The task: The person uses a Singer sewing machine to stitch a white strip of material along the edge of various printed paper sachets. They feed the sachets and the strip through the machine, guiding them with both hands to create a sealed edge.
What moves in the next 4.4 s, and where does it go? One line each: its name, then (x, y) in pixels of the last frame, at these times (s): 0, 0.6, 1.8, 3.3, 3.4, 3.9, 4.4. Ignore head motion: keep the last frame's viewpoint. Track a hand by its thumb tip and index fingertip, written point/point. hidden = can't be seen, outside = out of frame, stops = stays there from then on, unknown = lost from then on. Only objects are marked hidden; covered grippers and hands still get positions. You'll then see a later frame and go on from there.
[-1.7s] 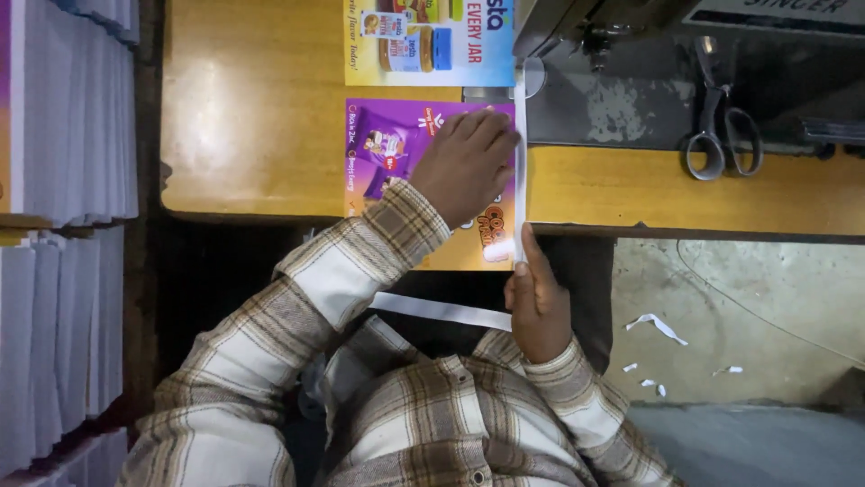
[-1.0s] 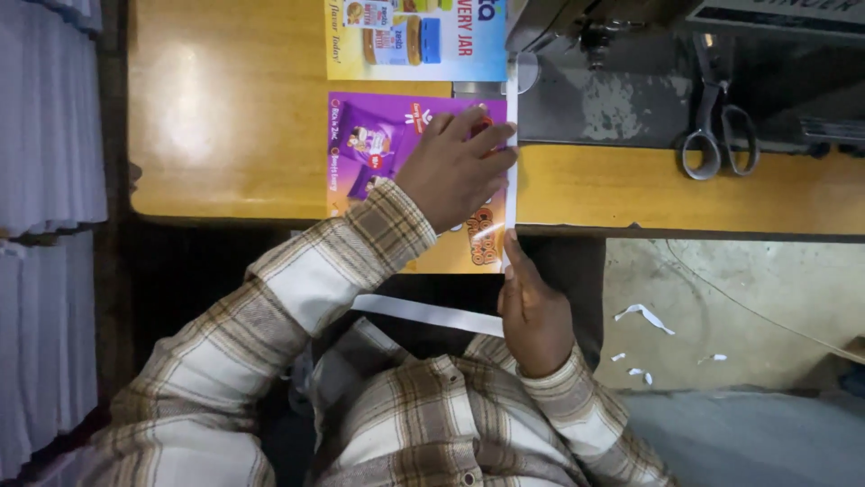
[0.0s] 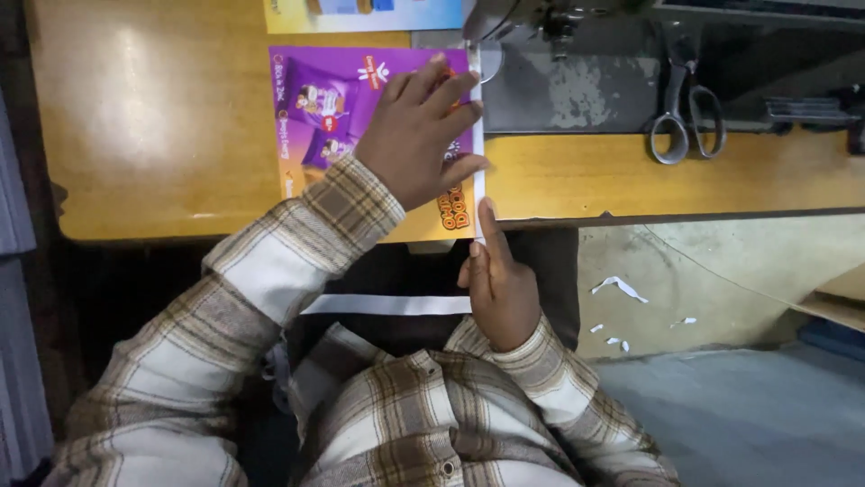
purple and orange printed sachet: (377, 145) (425, 145) (369, 90) (357, 61) (356, 59) (358, 65) (357, 70)
long white strip: (480, 192) (495, 208) (477, 176) (475, 186) (477, 189) (478, 192) (480, 209)
left hand: (491, 163)/(478, 111) (492, 176)/(492, 130) (466, 193)/(473, 182) (457, 143)/(476, 137) (456, 146)/(472, 139) (455, 149)/(480, 136) (488, 193)/(474, 144)
right hand: (477, 251)/(486, 205) (498, 273)/(504, 225) (487, 230)/(478, 192) (488, 252)/(486, 206) (493, 256)/(489, 213) (493, 262)/(486, 214) (486, 270)/(484, 228)

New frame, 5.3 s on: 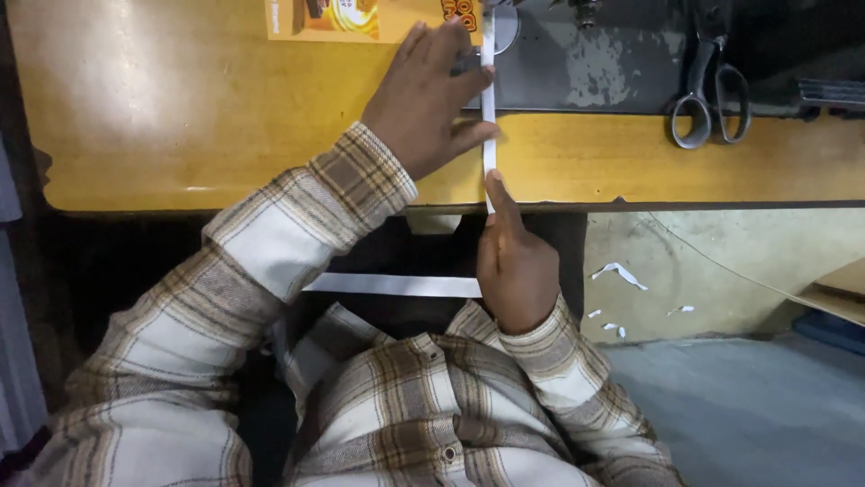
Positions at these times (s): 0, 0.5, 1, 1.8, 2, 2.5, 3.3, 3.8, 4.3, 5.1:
purple and orange printed sachet: (372, 14) (363, 11) outside stops
yellow biscuit printed sachet: hidden hidden outside outside outside outside (376, 158) (397, 170) (391, 157) (389, 150)
long white strip: (489, 160) (492, 168) (494, 165) (487, 180) (487, 180) (489, 182) (500, 224) (500, 215) (493, 205) (491, 195)
left hand: (500, 133)/(489, 78) (500, 115)/(490, 60) (475, 216)/(475, 200) outside outside outside (483, 146)/(478, 151) (475, 164)/(479, 149) (478, 142)/(484, 105) (502, 170)/(494, 120)
right hand: (494, 223)/(497, 180) (492, 242)/(496, 199) (496, 243)/(497, 205) (492, 257)/(498, 211) (492, 258)/(499, 211) (490, 259)/(497, 212) (502, 244)/(504, 193) (519, 246)/(507, 195) (498, 249)/(502, 202) (492, 256)/(492, 215)

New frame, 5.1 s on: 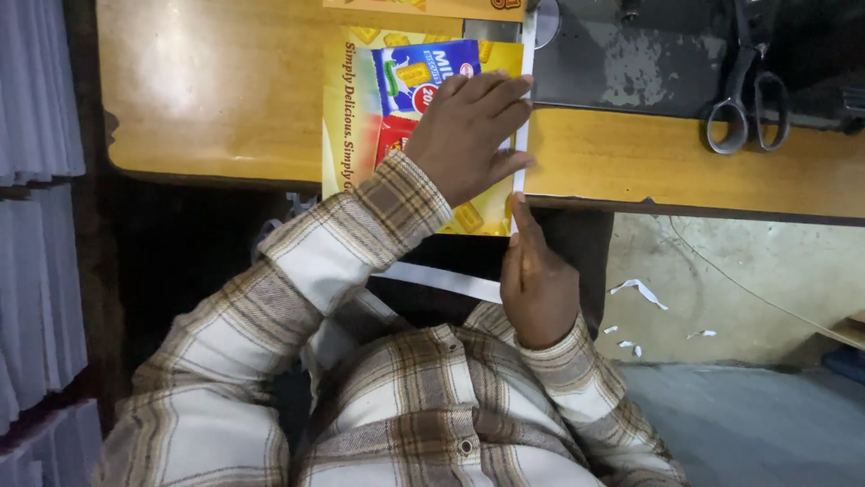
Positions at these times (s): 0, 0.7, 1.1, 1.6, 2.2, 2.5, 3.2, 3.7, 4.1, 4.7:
yellow biscuit printed sachet: (424, 133) (431, 102) (425, 78) (428, 29) outside (420, 5) (417, 25) (417, 33) (427, 34) (427, 17)
long white strip: (519, 183) (520, 170) (520, 148) (525, 128) (527, 99) (528, 128) (525, 135) (521, 157) (520, 170) (522, 147)
left hand: (532, 160)/(527, 111) (534, 156)/(529, 100) (521, 134)/(524, 100) (512, 127)/(525, 110) (519, 78)/(516, 70) (515, 101)/(536, 94) (514, 109)/(522, 105) (540, 120)/(537, 75) (522, 153)/(524, 122) (529, 132)/(522, 102)
right hand: (516, 241)/(519, 201) (513, 237)/(522, 194) (518, 213)/(523, 165) (529, 167)/(526, 121) (534, 120)/(526, 80) (537, 157)/(534, 121) (544, 210)/(529, 155) (519, 223)/(527, 177) (522, 232)/(524, 188) (523, 211)/(529, 157)

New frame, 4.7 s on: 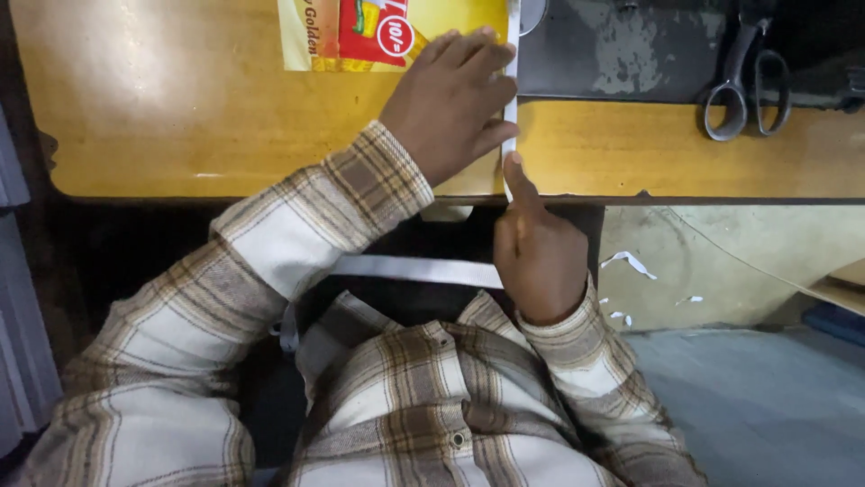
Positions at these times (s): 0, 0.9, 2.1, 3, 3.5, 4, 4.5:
yellow biscuit printed sachet: (396, 16) (393, 4) outside stops
long white strip: (510, 146) (511, 139) (507, 178) (502, 183) (504, 182) (505, 173) (496, 168)
left hand: (516, 129)/(507, 97) (520, 101)/(503, 63) (524, 144)/(520, 70) (520, 116)/(515, 69) (518, 164)/(516, 109) (518, 148)/(515, 91) (494, 152)/(506, 99)
right hand: (514, 214)/(517, 158) (510, 213)/(519, 162) (509, 255)/(513, 202) (497, 262)/(503, 212) (499, 259)/(506, 210) (501, 245)/(510, 199) (497, 239)/(499, 197)

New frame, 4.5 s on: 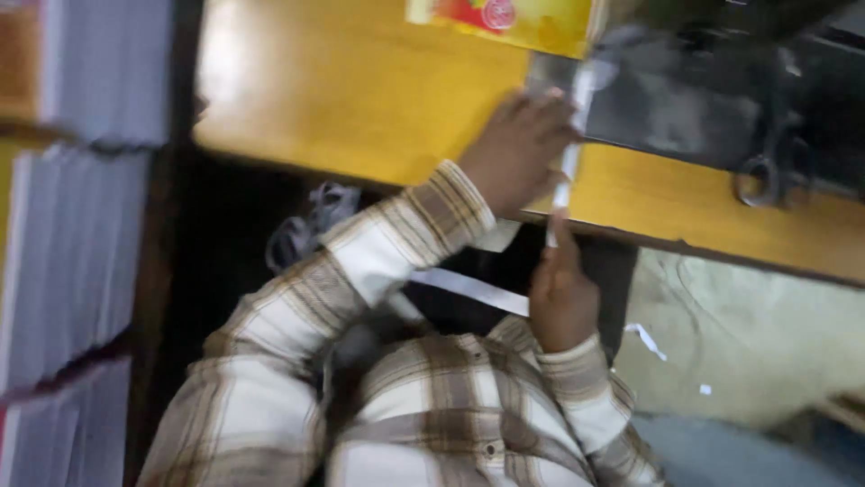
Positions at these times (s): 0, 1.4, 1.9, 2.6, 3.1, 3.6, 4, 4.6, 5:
red soy sauce printed sachet: hidden outside (174, 323) (463, 148) (473, 175) (475, 185) (483, 174) (488, 162) (486, 159)
long white strip: (562, 193) (564, 213) (576, 201) (583, 200) (567, 215) (569, 241) (571, 241) (570, 229) (564, 222)
left hand: (562, 181)/(582, 139) outside unknown
right hand: (550, 255)/(559, 218) (553, 274)/(564, 234) (553, 268)/(556, 270) (567, 266)/(580, 214) (557, 272)/(574, 227) (563, 276)/(577, 230) (565, 276)/(573, 234) (562, 282)/(573, 241) (548, 284)/(563, 243)

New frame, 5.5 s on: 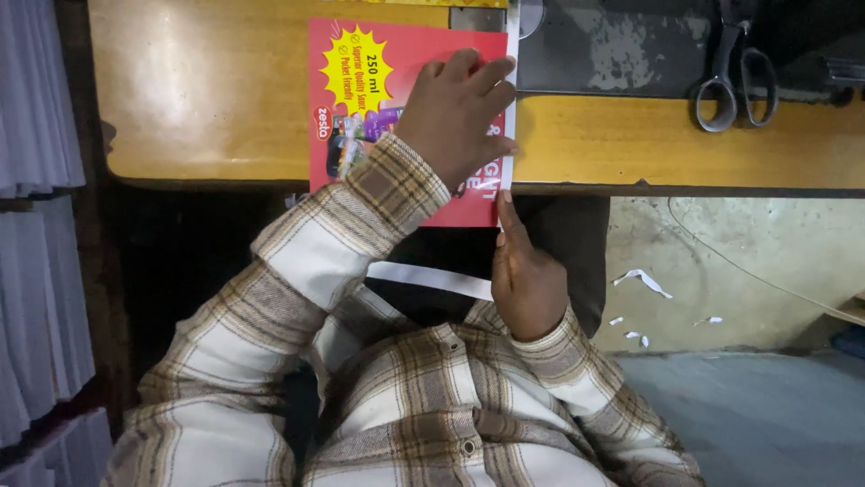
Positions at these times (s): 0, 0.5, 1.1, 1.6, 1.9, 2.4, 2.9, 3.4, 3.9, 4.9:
red soy sauce printed sachet: (409, 124) (409, 124) (409, 109) (408, 80) (408, 48) (405, 8) (410, 0) outside outside (408, 11)
long white strip: (507, 176) (506, 178) (507, 166) (507, 145) (510, 122) (511, 104) (515, 105) (518, 143) (509, 157) (509, 162)
left hand: (517, 145)/(512, 91) (515, 133)/(513, 77) (514, 132)/(509, 81) (503, 132)/(509, 100) (480, 169)/(505, 129) (493, 88)/(501, 85) (499, 78)/(515, 66) (510, 93)/(524, 73) (532, 100)/(518, 72) (510, 179)/(505, 131)
right hand: (501, 242)/(506, 200) (502, 244)/(504, 202) (504, 235)/(507, 193) (510, 205)/(515, 162) (517, 178)/(511, 136) (519, 125)/(509, 87) (519, 123)/(514, 89) (523, 209)/(519, 165) (513, 245)/(517, 188) (512, 241)/(510, 197)

